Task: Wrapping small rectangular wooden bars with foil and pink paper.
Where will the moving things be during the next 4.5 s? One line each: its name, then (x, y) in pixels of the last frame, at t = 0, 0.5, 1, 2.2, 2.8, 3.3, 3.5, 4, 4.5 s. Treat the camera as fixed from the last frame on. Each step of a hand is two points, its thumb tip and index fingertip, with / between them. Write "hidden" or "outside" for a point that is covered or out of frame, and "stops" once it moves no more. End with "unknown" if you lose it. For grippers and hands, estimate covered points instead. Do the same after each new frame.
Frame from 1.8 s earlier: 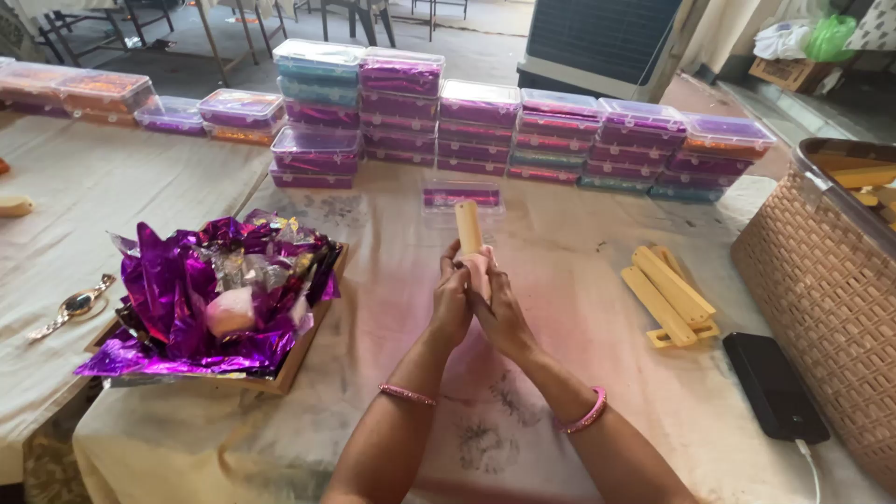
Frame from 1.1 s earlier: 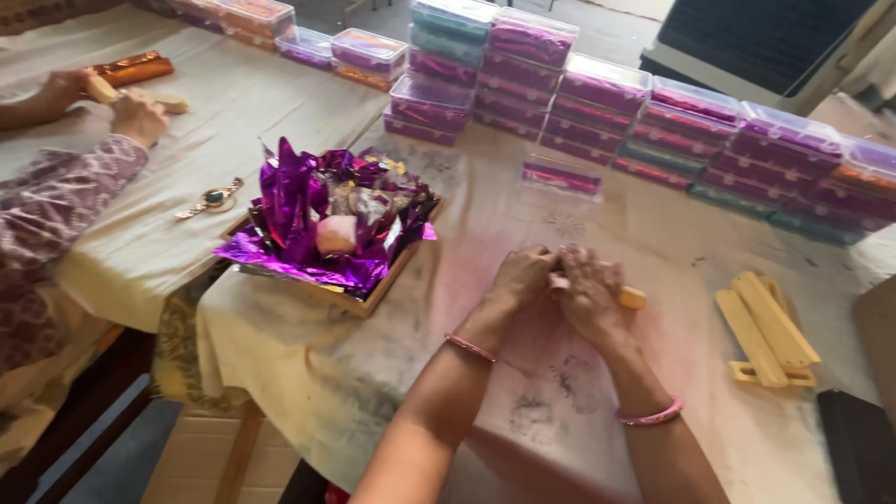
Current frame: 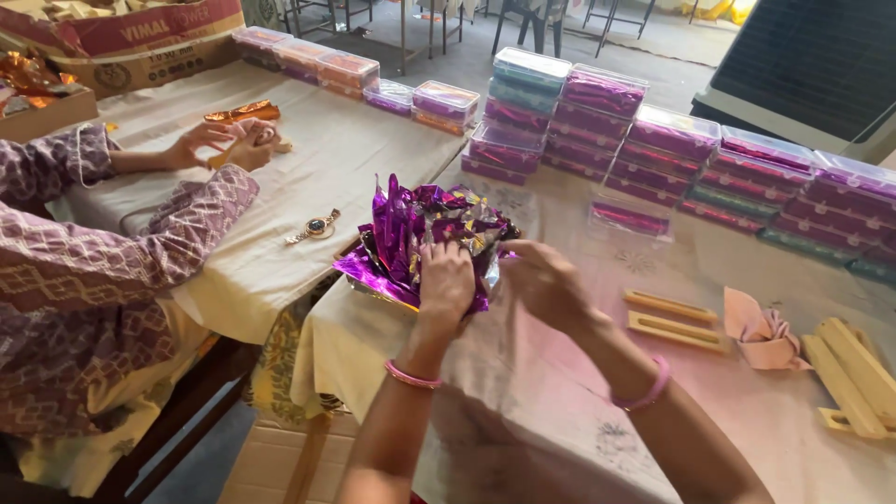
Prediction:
purple foil sheet: hidden hidden hidden (415, 238) (421, 242) (443, 223) (478, 212) (595, 303) (622, 310)
left hand: (464, 262)/(460, 256) (451, 255)/(433, 248) (457, 260)/(446, 255) (419, 257)/(401, 233) (432, 254)/(412, 246) (427, 258)/(410, 244) (415, 254)/(407, 234) (445, 241)/(428, 221) (614, 294)/(589, 290)
right hand: (506, 271)/(503, 259) (405, 251)/(399, 255) (413, 251)/(409, 247) (420, 254)/(415, 248) (432, 243)/(428, 238) (469, 212)/(469, 208) (521, 215)/(526, 206) (643, 333)/(635, 318) (623, 342)/(637, 324)

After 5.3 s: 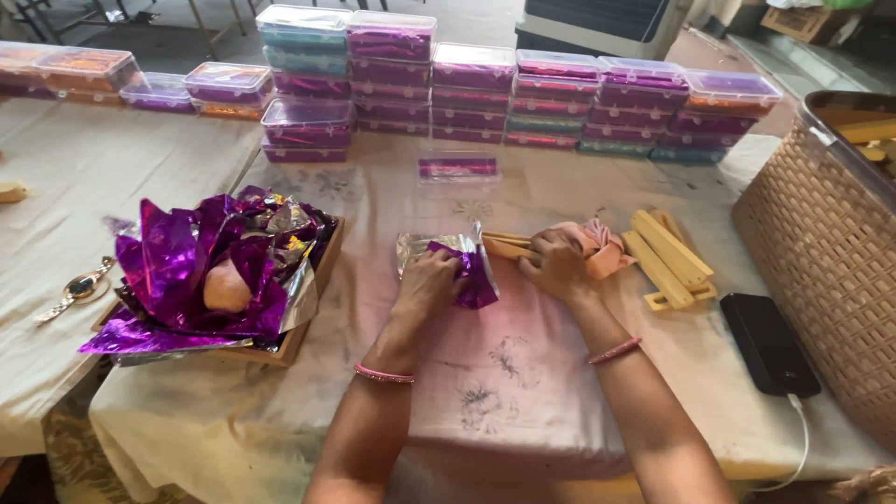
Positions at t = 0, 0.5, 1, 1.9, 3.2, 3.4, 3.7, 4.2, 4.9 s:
purple foil sheet: (454, 267) (465, 273) (460, 269) (465, 272) (466, 255) (467, 245) stops
slotted wooden bar: (507, 252) (509, 251) (533, 263) (525, 248) (471, 266) (471, 265) (472, 270) (485, 286) (469, 270)
slotted wooden bar: (507, 238) (506, 239) (530, 250) (526, 240) (471, 258) stops
left hand: (469, 280)/(459, 269) (458, 273)/(461, 272) (474, 286)/(469, 306) (493, 327)/(474, 263) (458, 295)/(436, 221) (451, 281)/(441, 233) (447, 292)/(451, 245) (451, 291)/(448, 279) (448, 290)/(434, 233)
right hand: (523, 259)/(531, 245) (508, 254)/(506, 243) (497, 288)/(482, 275) (526, 263)/(536, 246) (499, 277)/(496, 255) (501, 274)/(496, 256) (490, 283)/(488, 261) (500, 270)/(505, 257) (504, 268)/(504, 259)

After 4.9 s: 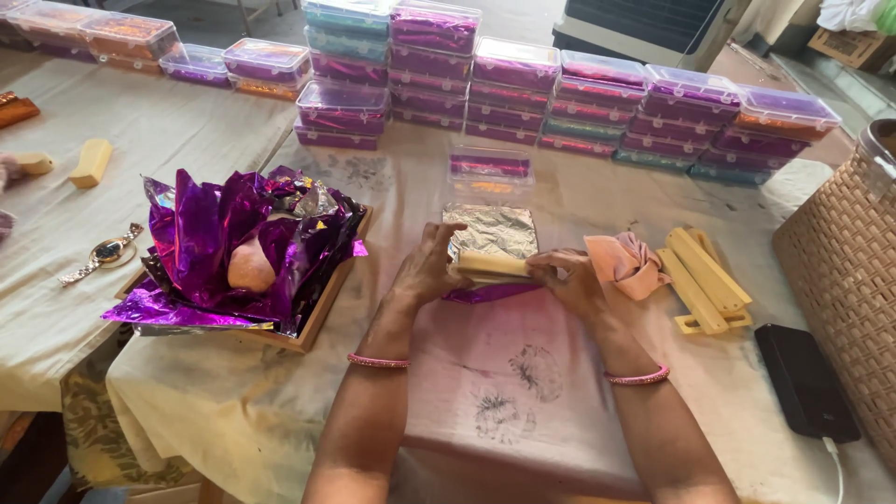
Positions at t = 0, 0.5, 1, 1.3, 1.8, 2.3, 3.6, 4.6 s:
purple foil sheet: (493, 245) (490, 246) (491, 252) (491, 252) (493, 253) (493, 254) (498, 263) (500, 264)
left hand: (470, 287)/(461, 227) (469, 281)/(474, 250) (469, 275)/(475, 258) (468, 279)/(474, 266) (469, 264)/(472, 262) (475, 271)/(467, 271) (491, 285)/(491, 274) (480, 303)/(488, 274)
right hand: (529, 270)/(530, 261) (521, 285)/(519, 260) (552, 251)/(534, 237) (546, 248)/(532, 236) (527, 287)/(532, 276) (532, 270)/(535, 263) (508, 304)/(503, 272) (544, 248)/(546, 245)

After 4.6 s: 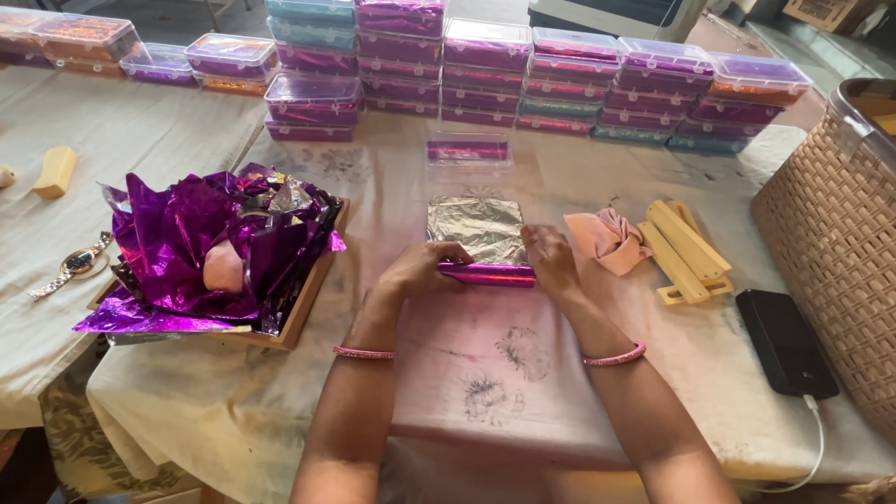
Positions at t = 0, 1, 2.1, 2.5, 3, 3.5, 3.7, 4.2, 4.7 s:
left hand: (462, 290)/(469, 260) (466, 284)/(462, 254) (463, 247)/(459, 244) (473, 247)/(462, 231) (467, 245)/(458, 233) (468, 247)/(456, 230) (467, 244)/(453, 234) (461, 252)/(464, 230) (463, 250)/(461, 228)
right hand: (522, 231)/(525, 227) (490, 279)/(489, 258) (498, 270)/(500, 248) (503, 257)/(511, 243) (506, 254)/(513, 241) (505, 252)/(515, 241) (504, 254)/(519, 240) (504, 256)/(514, 234) (511, 253)/(506, 234)

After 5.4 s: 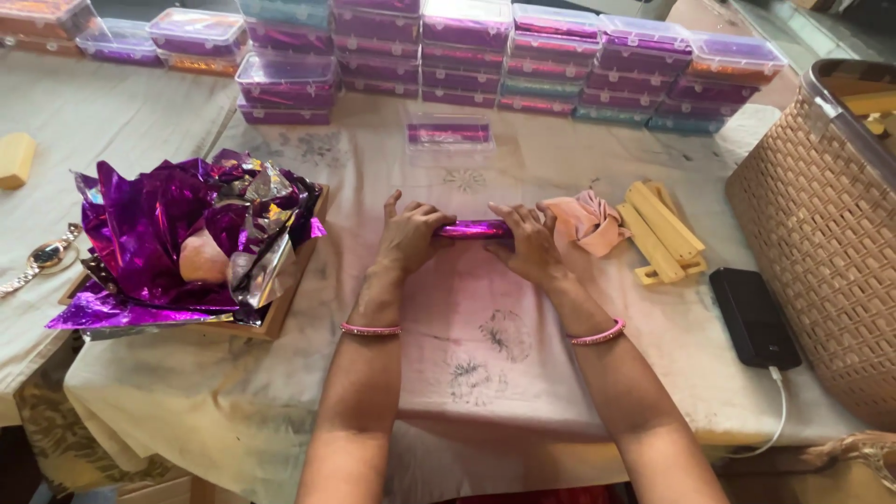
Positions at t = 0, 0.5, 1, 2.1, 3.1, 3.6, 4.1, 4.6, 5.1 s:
purple foil sheet: (472, 230) (471, 229) (464, 232) (470, 228) (469, 238) (465, 222) (496, 192) (483, 206) (483, 208)
left hand: (449, 238)/(454, 221) (451, 233)/(447, 219) (443, 234)/(444, 216) (450, 230)/(442, 219) (454, 237)/(451, 229) (460, 225)/(448, 208) (476, 219)/(443, 155) (489, 215)/(476, 177) (490, 217)/(477, 180)
right hand: (486, 247)/(493, 207) (489, 243)/(497, 204) (496, 234)/(500, 231) (499, 238)/(507, 231) (491, 246)/(488, 236) (487, 236)/(488, 213) (498, 216)/(517, 175) (489, 231)/(496, 197) (489, 231)/(490, 207)

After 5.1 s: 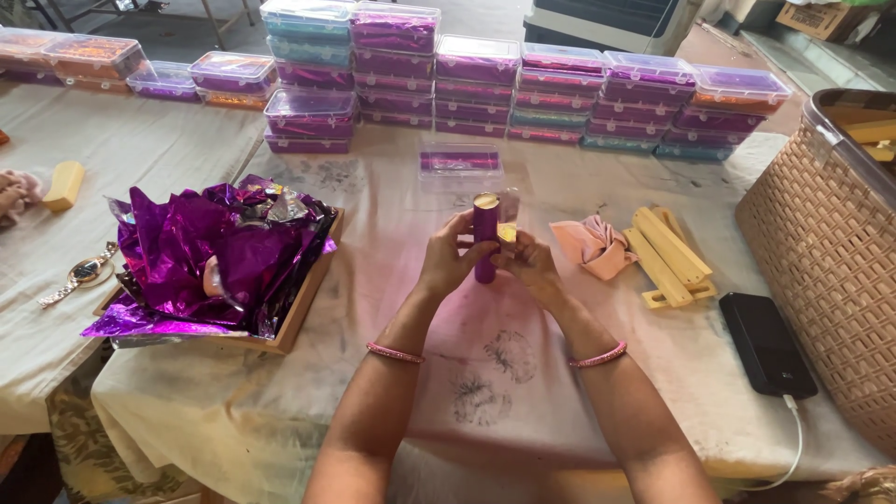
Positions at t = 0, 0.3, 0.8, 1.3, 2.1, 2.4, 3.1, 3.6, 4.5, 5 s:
purple foil sheet: (487, 237) (473, 239) (474, 255) (477, 251) (473, 245) (477, 250) (461, 230) (453, 177) stops
left hand: (493, 246)/(481, 210) (476, 246)/(443, 183) (465, 264)/(467, 241) (463, 251)/(465, 243) (459, 249)/(456, 245) (462, 248)/(459, 248) (404, 170)/(423, 186) (396, 161)/(415, 151) (425, 201)/(422, 183) (426, 204)/(419, 181)
right hand: (494, 259)/(494, 235) (498, 255)/(495, 237) (509, 259)/(493, 248) (503, 254)/(491, 249) (500, 255)/(487, 242) (502, 263)/(492, 245) (502, 233)/(483, 221) (486, 185)/(476, 173) (475, 176)/(458, 166) (473, 181)/(462, 172)

